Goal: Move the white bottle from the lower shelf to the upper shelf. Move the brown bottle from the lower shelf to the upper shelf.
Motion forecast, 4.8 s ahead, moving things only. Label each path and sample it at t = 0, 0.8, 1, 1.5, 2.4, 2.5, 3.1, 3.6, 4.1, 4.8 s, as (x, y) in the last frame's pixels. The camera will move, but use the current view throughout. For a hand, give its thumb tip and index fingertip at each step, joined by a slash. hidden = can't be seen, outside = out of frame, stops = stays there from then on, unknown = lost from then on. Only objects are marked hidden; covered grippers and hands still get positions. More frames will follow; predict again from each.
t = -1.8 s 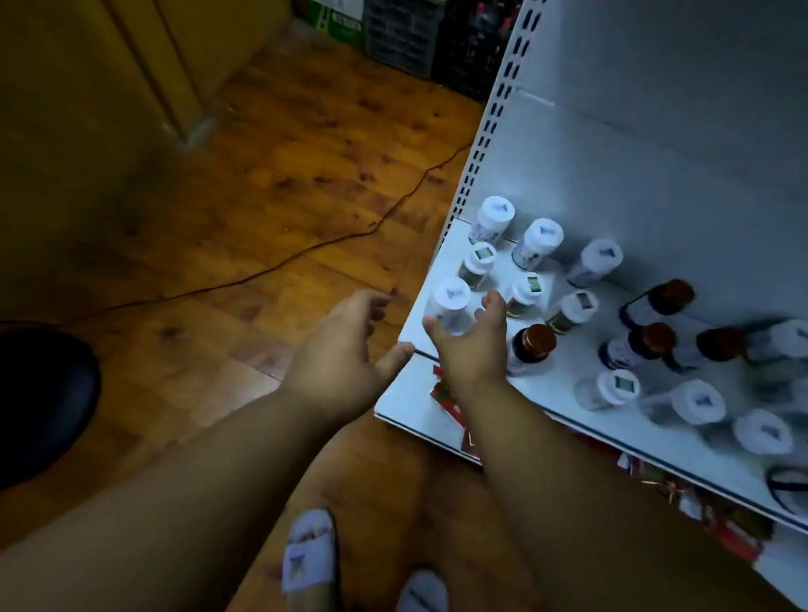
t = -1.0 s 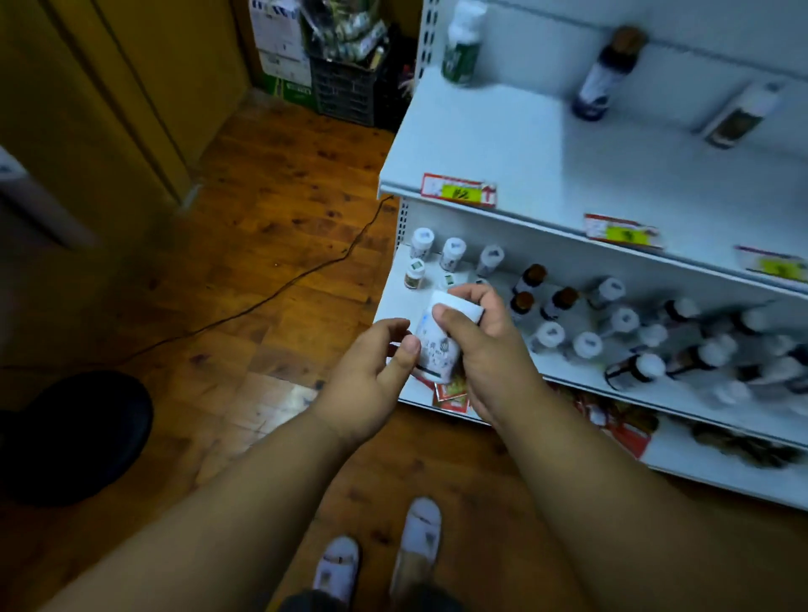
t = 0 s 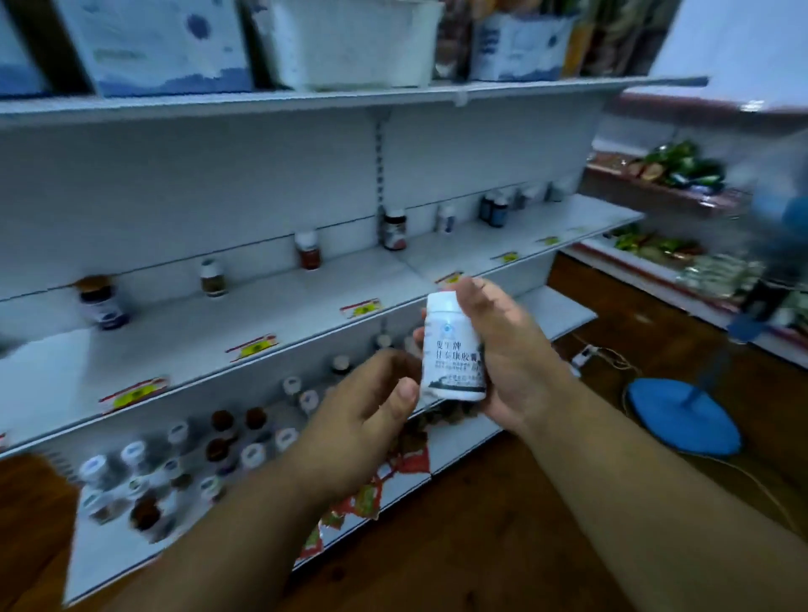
white bottle with blue logo: (453, 346) (709, 202) (718, 198) (651, 162) (582, 174) (580, 174) (594, 165) (607, 161) hidden hidden
left hand: (420, 378)/(435, 368) (688, 215)/(677, 209) (708, 210)/(687, 203) (650, 180)/(623, 181) (572, 199)/(548, 196) (570, 199)/(547, 197) (578, 196)/(554, 190) (576, 220)/(552, 209) (517, 299)/(487, 293) (278, 441)/(223, 449)
right hand: (457, 281)/(442, 297) (720, 174)/(710, 191) (726, 177)/(716, 186) (648, 154)/(640, 158) (574, 185)/(570, 175) (573, 186)/(569, 177) (585, 184)/(579, 169) (571, 207)/(563, 196) (514, 267)/(501, 256) (274, 408)/(258, 398)

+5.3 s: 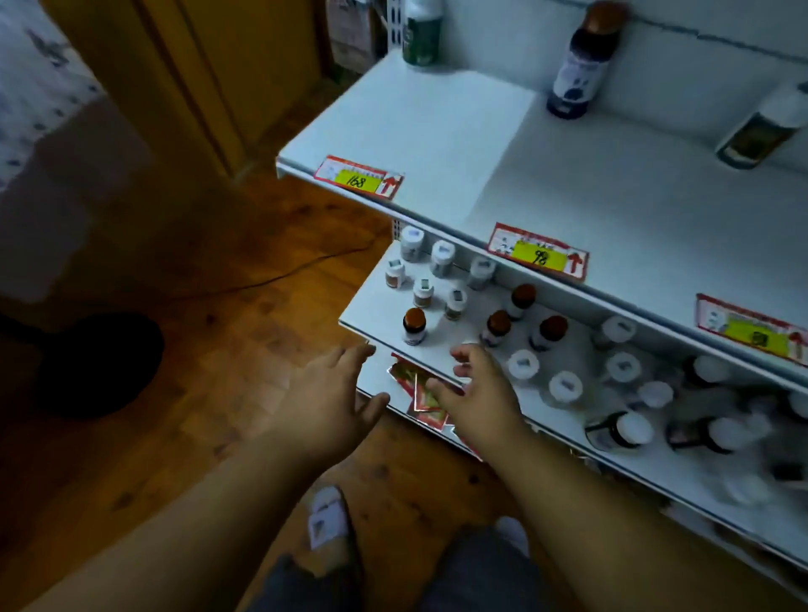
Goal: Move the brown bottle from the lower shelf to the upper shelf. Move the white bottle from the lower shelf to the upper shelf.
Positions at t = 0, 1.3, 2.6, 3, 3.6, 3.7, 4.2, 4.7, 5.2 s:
brown bottle with purple label: (414, 326) (403, 361) (623, 94) (631, 78) stops
white bottle with orange-green label: (395, 273) (395, 273) (395, 273) (395, 273) (395, 273) (395, 273) (395, 273) (395, 273) (359, 293)
left hand: (391, 392)/(374, 342) (338, 492)/(383, 338) (564, 132)/(561, 62) (545, 129)/(563, 63) (346, 263)/(360, 196) (320, 277)/(336, 215) (319, 283)/(336, 241) (352, 296)/(362, 262) (332, 324)/(346, 273)
right hand: (427, 381)/(445, 353) (348, 288)/(416, 299) (606, 100)/(656, 48) (624, 91)/(707, 36) (379, 236)/(410, 195) (342, 257)/(372, 215) (333, 301)/(360, 289) (373, 285)/(411, 274) (348, 291)/(372, 283)

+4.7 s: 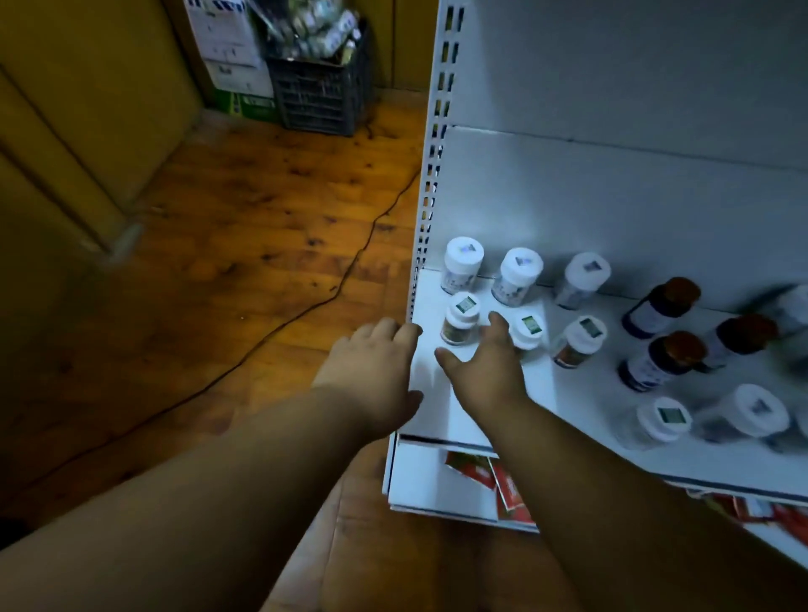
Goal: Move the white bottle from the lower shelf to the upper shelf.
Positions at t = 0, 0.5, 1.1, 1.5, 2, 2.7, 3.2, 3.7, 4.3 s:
white bottle with orange-green label: (461, 318) (524, 395) hidden hidden hidden outside outside stops
left hand: (427, 385)/(421, 319) (518, 507)/(457, 355) unknown
right hand: (435, 350)/(486, 312) (495, 397)/(532, 360) unknown

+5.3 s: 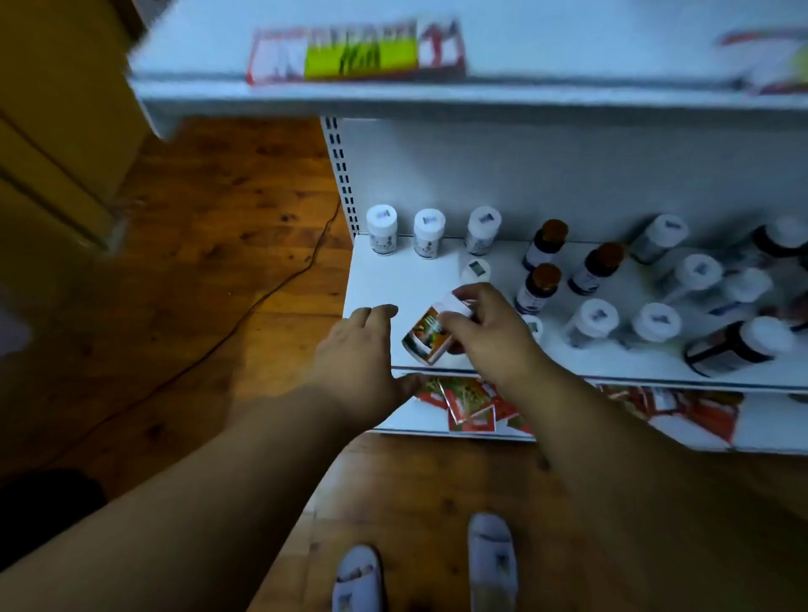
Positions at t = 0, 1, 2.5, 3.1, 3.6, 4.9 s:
white bottle with orange-green label: (437, 328) hidden outside stops

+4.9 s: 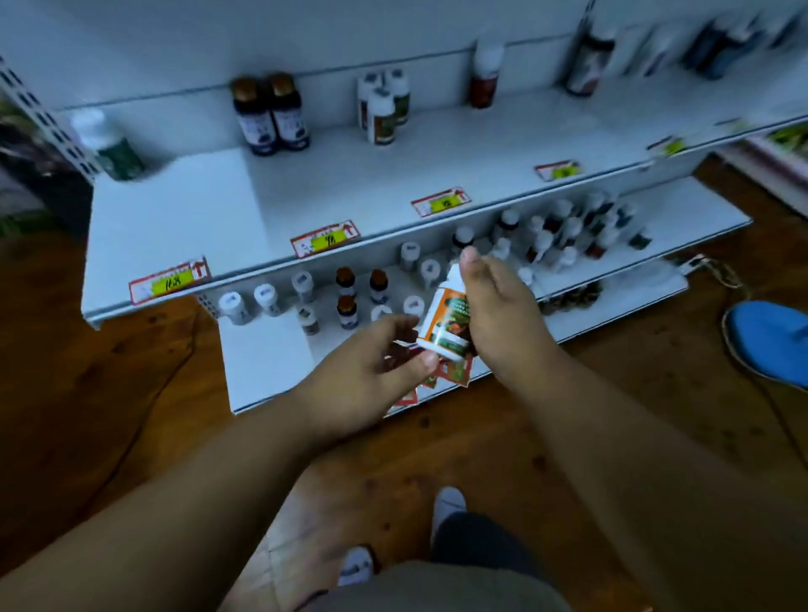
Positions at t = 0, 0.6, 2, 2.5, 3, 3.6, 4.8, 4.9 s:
white bottle with orange-green label: (449, 315) (469, 140) (408, 110) stops
white bottle with blue logo: (234, 307) (234, 307) (234, 307) (234, 307) (234, 307) (233, 305) (399, 412) (508, 411)
left hand: (434, 352)/(422, 323) (453, 204)/(408, 152) (417, 221)/(381, 176) (279, 337)/(251, 289) (228, 357)/(203, 335) (221, 347)/(204, 325) (304, 416)/(341, 382) (422, 395)/(451, 368)
right hand: (465, 247)/(454, 284) (472, 100)/(479, 107) (413, 179)/(411, 139) (302, 313)/(306, 287) (243, 355)/(251, 336) (220, 313)/(249, 300) (417, 372)/(393, 354) (542, 374)/(499, 353)

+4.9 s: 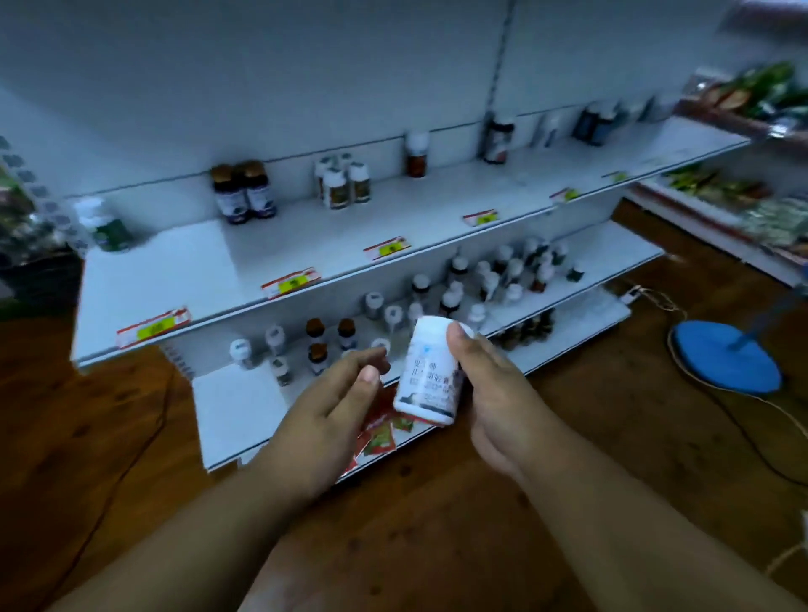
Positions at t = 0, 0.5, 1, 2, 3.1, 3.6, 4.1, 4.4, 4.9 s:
white bottle with blue logo: (432, 370) (749, 253) outside (757, 87) hidden hidden hidden hidden hidden
left hand: (364, 355)/(390, 347) (705, 228)/(698, 246) (789, 137)/(784, 166) (727, 98)/(710, 104) (702, 118)/(674, 102) (712, 190)/(677, 189) (578, 268)/(542, 262) (459, 327)/(418, 320) (273, 379)/(241, 361)
right hand: (448, 335)/(428, 336) (764, 225)/(725, 239) outside (755, 83)/(752, 83) (702, 102)/(698, 86) (685, 187)/(662, 173) (557, 269)/(531, 256) (445, 317)/(421, 307) (293, 373)/(285, 349)

